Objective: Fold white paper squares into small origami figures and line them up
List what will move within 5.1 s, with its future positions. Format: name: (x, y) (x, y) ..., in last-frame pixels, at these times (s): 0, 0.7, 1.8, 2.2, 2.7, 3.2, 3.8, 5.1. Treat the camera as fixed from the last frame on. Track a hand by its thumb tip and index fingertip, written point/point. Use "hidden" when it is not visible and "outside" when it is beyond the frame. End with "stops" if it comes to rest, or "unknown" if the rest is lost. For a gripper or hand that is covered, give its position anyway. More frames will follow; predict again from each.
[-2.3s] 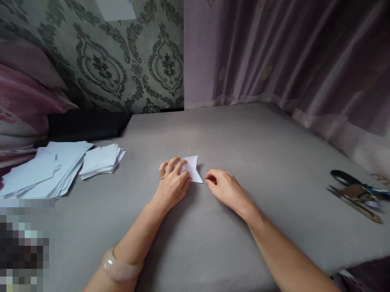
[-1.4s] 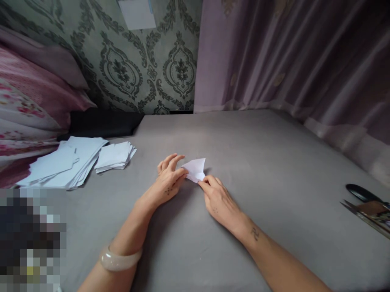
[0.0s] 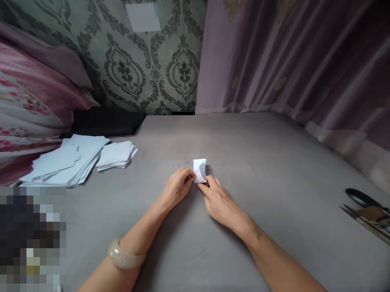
left hand: (192, 178)/(194, 178) (197, 183)/(201, 186) unknown
right hand: (209, 194)/(197, 191) (215, 186)/(212, 186) (212, 189)/(209, 193) (217, 194)/(203, 185) (218, 190)/(210, 188) (207, 177)/(204, 178) (210, 183)/(208, 183) (211, 188)/(200, 186)

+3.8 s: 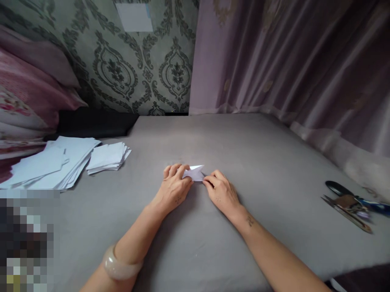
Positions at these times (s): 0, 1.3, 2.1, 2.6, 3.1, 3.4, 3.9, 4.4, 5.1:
left hand: (191, 181)/(190, 184) (182, 175)/(187, 176) (189, 174)/(187, 174) (195, 181)/(197, 182) (195, 184)/(200, 180) (199, 188)/(203, 179) (194, 185)/(194, 188) (187, 176)/(189, 165) (191, 182)/(191, 184)
right hand: (206, 181)/(203, 181) (207, 186)/(196, 184) (207, 187)/(195, 181) (212, 181)/(205, 177) (209, 179)/(207, 176) (214, 182)/(204, 180) (214, 185)/(206, 185) (208, 177)/(202, 178) (206, 183)/(203, 184)

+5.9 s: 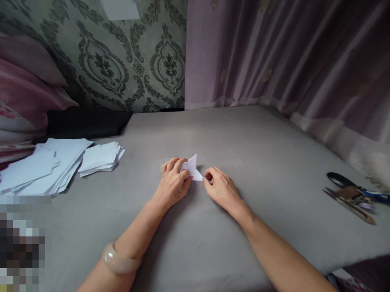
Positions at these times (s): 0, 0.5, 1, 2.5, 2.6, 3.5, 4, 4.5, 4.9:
left hand: (191, 176)/(188, 178) (187, 176)/(183, 158) (186, 176)/(188, 175) (185, 185)/(203, 182) (185, 185)/(204, 182) (182, 177)/(192, 173) (177, 174)/(186, 169) (187, 176)/(189, 170) (188, 171)/(182, 159)
right hand: (205, 179)/(205, 178) (203, 185)/(193, 184) (204, 186)/(193, 183) (213, 180)/(209, 177) (213, 180)/(209, 177) (198, 182)/(194, 178) (207, 176)/(200, 170) (204, 177)/(200, 172) (201, 177)/(199, 182)

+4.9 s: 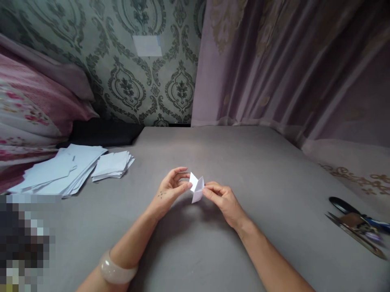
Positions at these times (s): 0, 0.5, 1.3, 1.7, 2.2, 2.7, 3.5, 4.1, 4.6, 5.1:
small white folded origami paper: (197, 187) (199, 182) (199, 186) (200, 190) (199, 196) (201, 199) (201, 192) (203, 201) (202, 186) (202, 190)
left hand: (191, 183)/(187, 171) (195, 186)/(194, 179) (197, 187)/(198, 186) (199, 189)/(198, 193) (200, 191)/(197, 193) (202, 191)/(200, 190) (202, 191)/(200, 191) (202, 196)/(200, 197) (201, 191)/(197, 190) (202, 189)/(200, 190)
right hand: (203, 190)/(201, 194) (208, 184)/(205, 185) (206, 187)/(203, 186) (203, 189)/(201, 192) (203, 190)/(201, 192) (202, 192)/(201, 189) (204, 187)/(204, 188) (203, 194)/(202, 198) (202, 189)/(199, 188) (201, 191)/(202, 190)

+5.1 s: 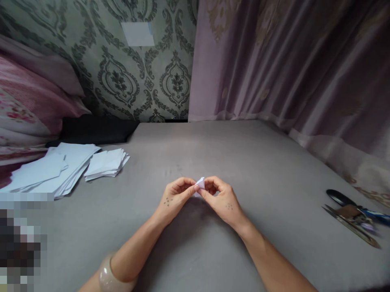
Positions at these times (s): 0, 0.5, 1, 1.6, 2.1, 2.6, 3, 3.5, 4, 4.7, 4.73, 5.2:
small white folded origami paper: (200, 187) (198, 187) (199, 185) (198, 187) (199, 193) (198, 196) (201, 195) (203, 196) (202, 193) (195, 189) stops
left hand: (199, 186)/(197, 187) (197, 185)/(197, 185) (197, 186)/(197, 184) (199, 187)/(198, 187) (199, 188)/(199, 190) (200, 188)/(196, 192) (204, 191)/(201, 194) (206, 194)/(201, 199) (202, 193)/(199, 199) (186, 185)/(191, 183) (186, 186)/(191, 183) (193, 191)/(195, 186)
right hand: (199, 188)/(200, 187) (202, 188)/(202, 184) (201, 188)/(202, 189) (201, 188)/(200, 191) (203, 189)/(201, 192) (203, 191)/(201, 186) (203, 186)/(207, 180) (204, 183)/(205, 188) (205, 181)/(203, 190) (206, 192)/(195, 189) (207, 192)/(195, 189) (204, 191)/(198, 186)

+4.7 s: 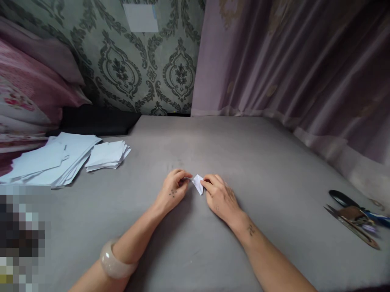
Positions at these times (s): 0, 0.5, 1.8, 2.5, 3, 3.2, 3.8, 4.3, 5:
small white folded origami paper: (197, 184) (199, 184) (199, 181) (199, 182) (198, 182) (199, 182) (200, 184) (201, 175) (198, 186)
left hand: (188, 181)/(193, 178) (195, 186)/(197, 181) (194, 177)/(192, 181) (193, 178)/(193, 178) (186, 189)/(198, 187) (185, 189)/(197, 187) (195, 182)/(194, 183) (201, 177)/(194, 172) (186, 183)/(194, 174)
right hand: (209, 188)/(197, 185) (206, 186)/(200, 181) (203, 179)/(204, 180) (204, 181)/(204, 180) (207, 184)/(199, 183) (211, 187)/(202, 185) (212, 183)/(204, 179) (203, 181)/(201, 178) (207, 192)/(198, 190)

